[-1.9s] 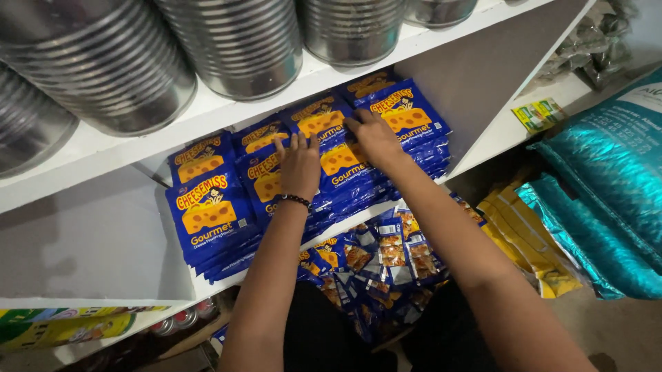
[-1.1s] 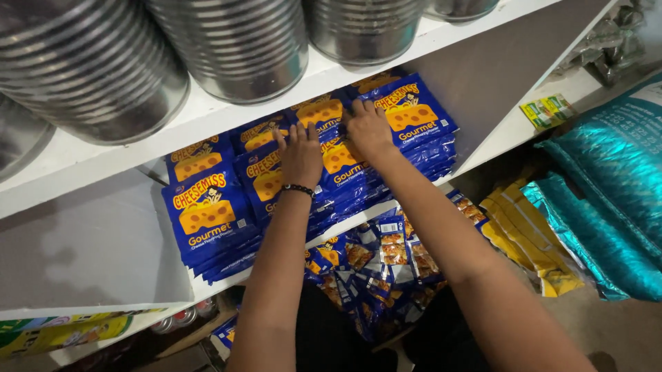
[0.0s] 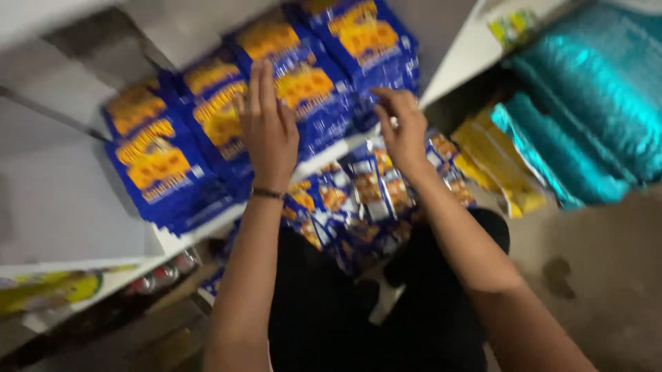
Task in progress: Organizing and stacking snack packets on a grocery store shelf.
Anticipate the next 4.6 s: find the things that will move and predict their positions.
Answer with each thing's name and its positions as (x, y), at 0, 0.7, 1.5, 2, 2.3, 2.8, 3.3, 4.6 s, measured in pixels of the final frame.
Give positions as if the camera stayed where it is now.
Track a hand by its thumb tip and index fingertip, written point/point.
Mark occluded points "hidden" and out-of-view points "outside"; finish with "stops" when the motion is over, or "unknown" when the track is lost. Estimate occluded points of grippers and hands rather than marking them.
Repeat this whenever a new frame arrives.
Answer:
blue Cheesemiss cheese powder packet: hidden hidden (221, 282) (229, 282) (216, 299) (267, 310) (338, 268) (304, 258)
left hand: (283, 102)/(266, 67) (302, 266)/(296, 251) (249, 284)/(232, 287) (248, 302)/(241, 301) (214, 325)/(203, 315) (248, 334)/(234, 315) (301, 280)/(300, 280) (313, 280)/(299, 267)
right hand: (377, 109)/(375, 91) (358, 218)/(361, 218) (237, 307)/(228, 303) (257, 298)/(247, 297) (236, 336)/(217, 309) (263, 301)/(258, 295) (334, 236)/(337, 238) (321, 263)/(321, 258)

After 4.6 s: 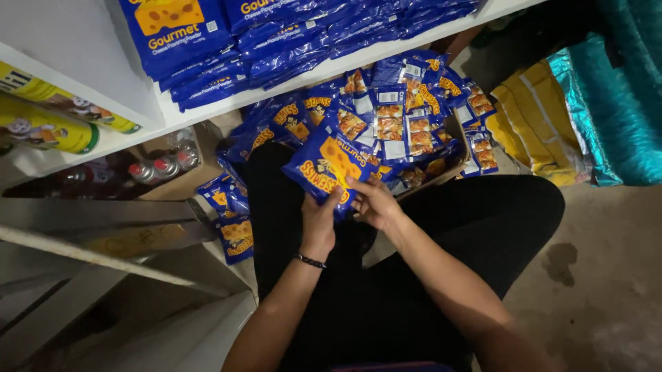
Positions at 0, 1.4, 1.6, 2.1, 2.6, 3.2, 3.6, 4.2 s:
blue Cheesemiss cheese powder packet: (331, 169) (357, 195) (356, 194) (338, 190) (326, 190) (365, 160) (362, 95) (370, 17)
left hand: (339, 189)/(326, 174) (345, 191)/(341, 176) (345, 188)/(340, 173) (311, 170)/(313, 166) (287, 167)/(293, 157) (345, 159)/(323, 128) (346, 112)/(314, 72) (350, 50)/(319, 5)
right hand: (350, 178)/(350, 174) (382, 156)/(371, 155) (379, 154)/(370, 155) (366, 173)/(356, 162) (351, 193)/(339, 175) (389, 118)/(383, 110) (411, 117)/(406, 78) (424, 36)/outside

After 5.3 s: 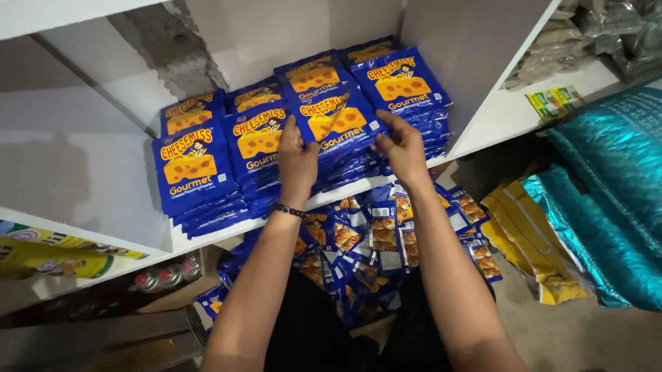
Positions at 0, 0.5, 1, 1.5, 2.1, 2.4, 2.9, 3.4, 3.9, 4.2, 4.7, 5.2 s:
cardboard box of blue packets: (354, 253) (354, 253) (354, 253) (354, 253) (354, 253) (354, 253) (354, 253) (354, 253) (345, 243) (343, 252) (340, 238) (340, 238)
left hand: (315, 141)/(294, 114) (313, 132)/(300, 106) (309, 130)/(302, 110) (312, 132)/(301, 110) (312, 132)/(304, 110) (315, 130)/(306, 110) (318, 195)/(315, 175) (348, 284)/(347, 270) (335, 287)/(332, 276) (254, 283)/(251, 271) (198, 338)/(200, 332) (237, 300)/(223, 293)
right hand: (377, 135)/(377, 112) (379, 127)/(376, 110) (377, 126)/(374, 113) (376, 125)/(372, 113) (371, 129)/(372, 112) (377, 137)/(375, 117) (401, 151)/(401, 132) (399, 234)/(393, 222) (379, 319)/(376, 314) (357, 310)/(355, 293) (268, 280)/(267, 276) (212, 303)/(220, 284)

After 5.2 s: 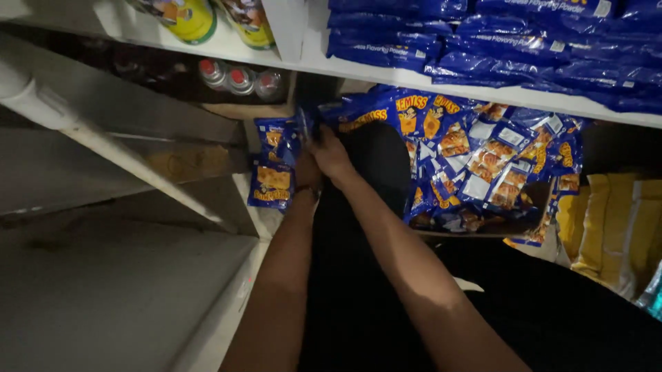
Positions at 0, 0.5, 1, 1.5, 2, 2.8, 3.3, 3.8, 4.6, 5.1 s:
blue Cheesemiss cheese powder packet: (306, 128) (332, 117) (478, 168) (584, 220) (514, 203) (496, 221) (496, 196) (504, 262) (496, 227) (483, 225)
left hand: (322, 147)/(312, 132) (349, 168)/(335, 137) (459, 192)/(455, 170) (539, 234)/(529, 178) (481, 219)/(479, 202) (467, 209)/(465, 189) (450, 190)/(460, 183) (496, 257)/(490, 226) (465, 192)/(469, 180) (454, 190)/(457, 182)
right hand: (308, 139)/(318, 123) (337, 128)/(333, 121) (524, 170)/(485, 164) (591, 227)/(579, 190) (539, 226)/(527, 190) (530, 226)/(512, 207) (541, 216)/(540, 197) (523, 242)/(519, 229) (546, 210)/(527, 199) (541, 203)/(519, 197)

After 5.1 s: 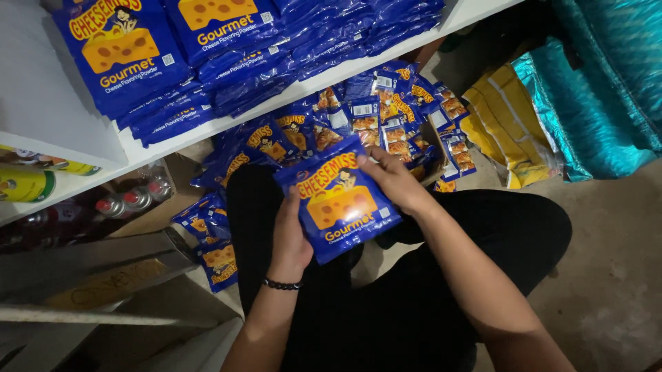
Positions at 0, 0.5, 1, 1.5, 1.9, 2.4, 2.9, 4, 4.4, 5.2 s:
blue Cheesemiss cheese powder packet: (337, 199) (321, 181) (262, 123) (229, 50) (218, 35) (211, 29) (207, 9) outside outside outside
left hand: (295, 189)/(305, 178) (306, 205)/(280, 168) (243, 157)/(200, 124) (200, 87)/(167, 48) (187, 68)/(148, 28) (198, 93)/(194, 81) (193, 86)/(189, 65) (192, 51)/(173, 38) (193, 44)/(172, 33) (188, 22)/(169, 17)
right hand: (360, 158)/(354, 160) (349, 185)/(344, 148) (317, 142)/(304, 79) (287, 77)/(284, 18) (282, 83)/(266, 40) (282, 61)/(279, 51) (289, 58)/(271, 37) (264, 47)/(250, 11) (242, 42)/(245, 9) (227, 21)/outside

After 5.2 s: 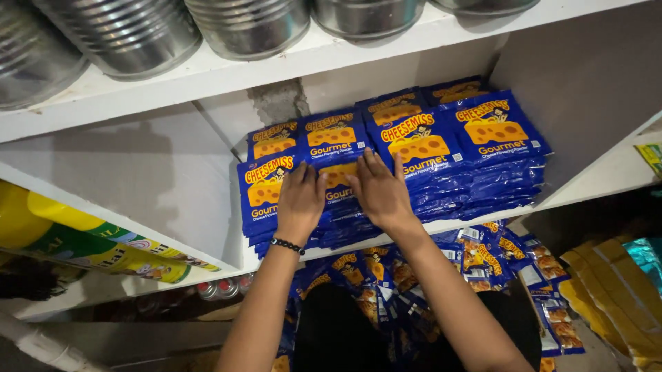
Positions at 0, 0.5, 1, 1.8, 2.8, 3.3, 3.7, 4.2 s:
blue Cheesemiss cheese powder packet: hidden hidden hidden hidden (276, 321) (278, 308) (282, 296) (293, 298)
left hand: (324, 176)/(312, 170) (326, 170)/(315, 165) (325, 170)/(317, 166) (380, 280)/(378, 262) (284, 350)/(282, 343) (300, 364)/(295, 358) (277, 299)/(263, 289) (295, 299)/(287, 288)
right hand: (349, 178)/(360, 157) (345, 174)/(363, 152) (344, 176)/(362, 149) (413, 247)/(415, 240) (329, 321)/(328, 315) (286, 322)/(284, 319) (299, 326)/(297, 327) (292, 335)/(289, 331)

